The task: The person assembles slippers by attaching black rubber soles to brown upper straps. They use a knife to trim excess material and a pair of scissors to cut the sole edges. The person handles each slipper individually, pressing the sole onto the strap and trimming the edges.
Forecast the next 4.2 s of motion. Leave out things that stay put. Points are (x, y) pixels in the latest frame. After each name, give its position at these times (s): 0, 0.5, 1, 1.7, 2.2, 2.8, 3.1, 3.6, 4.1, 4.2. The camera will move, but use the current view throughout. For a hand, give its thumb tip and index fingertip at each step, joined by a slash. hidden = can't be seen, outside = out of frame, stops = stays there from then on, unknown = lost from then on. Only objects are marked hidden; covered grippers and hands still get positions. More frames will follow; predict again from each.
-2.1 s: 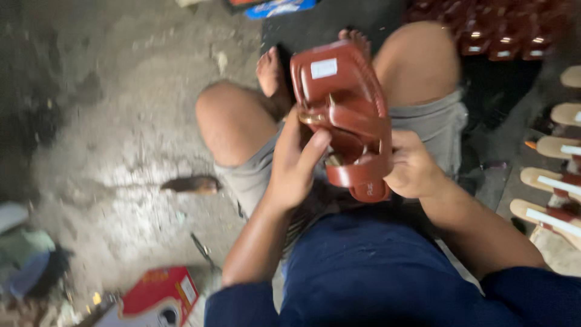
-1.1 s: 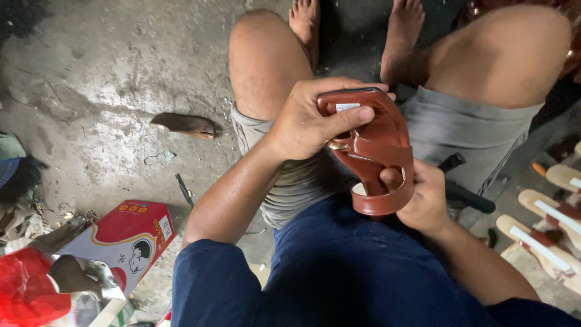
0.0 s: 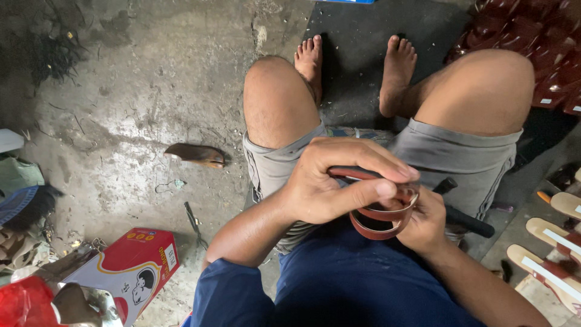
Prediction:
brown strapped slipper: (381, 200) (383, 198) (392, 189) (394, 154) (359, 147) (377, 148) (419, 111) (473, 114) (470, 89) (456, 91)
left hand: (387, 192)/(393, 186) (382, 199)/(381, 180) (374, 200)/(366, 166) (362, 171)/(364, 155) (357, 173)/(353, 144) (347, 148)/(345, 126) (367, 129)/(374, 70) (416, 111)/(413, 95) (263, 48)/(250, 25) (258, 49)/(245, 28)
right hand: (381, 199)/(385, 188) (388, 202)/(394, 185) (381, 203)/(400, 185) (374, 177)/(386, 153) (371, 171)/(381, 159) (428, 177)/(441, 152) (412, 184)/(410, 161) (414, 173)/(407, 164) (450, 106)/(445, 116) (441, 103)/(436, 111)

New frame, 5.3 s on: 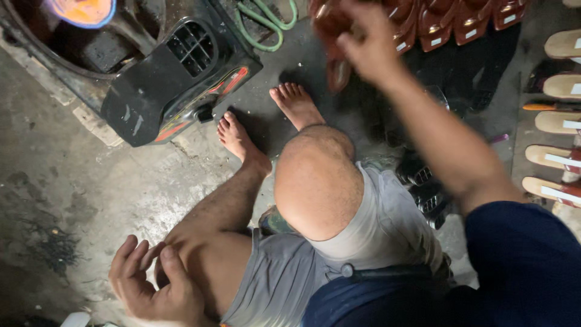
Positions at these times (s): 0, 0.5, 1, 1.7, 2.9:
brown strapped slipper: (332, 38) (368, 5) outside stops
left hand: (165, 250)/(146, 247) (169, 248)/(149, 247) (203, 224)/(170, 214) (209, 109)/(170, 91) outside/(57, 276)

